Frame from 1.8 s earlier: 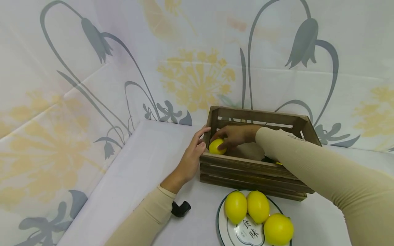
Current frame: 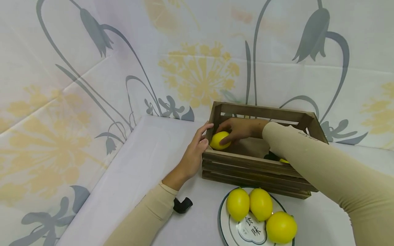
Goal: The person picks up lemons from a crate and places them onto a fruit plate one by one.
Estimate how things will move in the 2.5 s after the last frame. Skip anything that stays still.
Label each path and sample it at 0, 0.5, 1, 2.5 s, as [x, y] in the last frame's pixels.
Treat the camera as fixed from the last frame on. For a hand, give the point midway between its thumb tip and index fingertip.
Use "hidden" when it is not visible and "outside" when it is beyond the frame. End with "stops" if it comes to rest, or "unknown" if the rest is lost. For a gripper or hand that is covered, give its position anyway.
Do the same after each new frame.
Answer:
yellow lemon: [220, 141] [221, 137] [222, 133] [230, 122]
right hand: [219, 140] [220, 137] [221, 134] [228, 121]

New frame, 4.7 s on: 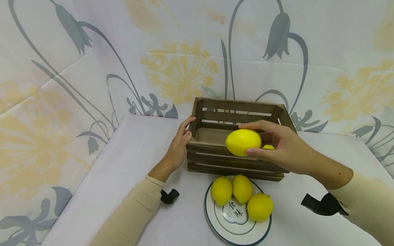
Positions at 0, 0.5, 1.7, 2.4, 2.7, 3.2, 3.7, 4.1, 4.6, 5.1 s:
yellow lemon: [243, 143] [246, 156] [248, 184] [246, 191] [244, 193] [241, 197] [238, 203] [235, 207] [233, 212] [233, 213]
right hand: [244, 141] [248, 155] [249, 181] [246, 188] [245, 191] [241, 197] [239, 204] [235, 207] [233, 210] [232, 211]

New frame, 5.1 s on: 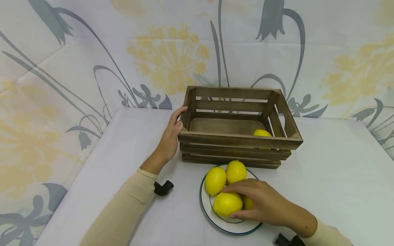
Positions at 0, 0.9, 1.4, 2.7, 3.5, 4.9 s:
right hand: [227, 202] [226, 204] [227, 205] [227, 205] [230, 200] [245, 185]

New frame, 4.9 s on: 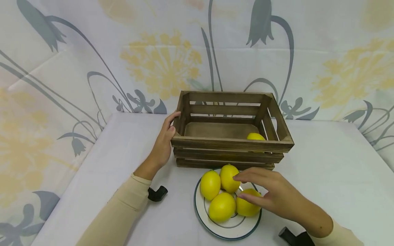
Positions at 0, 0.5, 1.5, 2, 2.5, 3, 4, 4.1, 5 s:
right hand: [238, 189] [242, 183] [253, 163] [251, 144] [248, 131] [245, 122] [237, 117] [237, 117] [237, 120]

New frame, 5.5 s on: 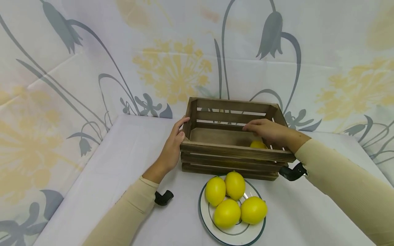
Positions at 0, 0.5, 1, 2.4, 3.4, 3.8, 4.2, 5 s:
yellow lemon: [259, 147] [252, 147] [245, 148] [243, 150] [243, 152] [243, 150] [240, 145] [237, 139]
right hand: [245, 128] [244, 131] [242, 136] [244, 148] [245, 154] [243, 148] [238, 142] [238, 137]

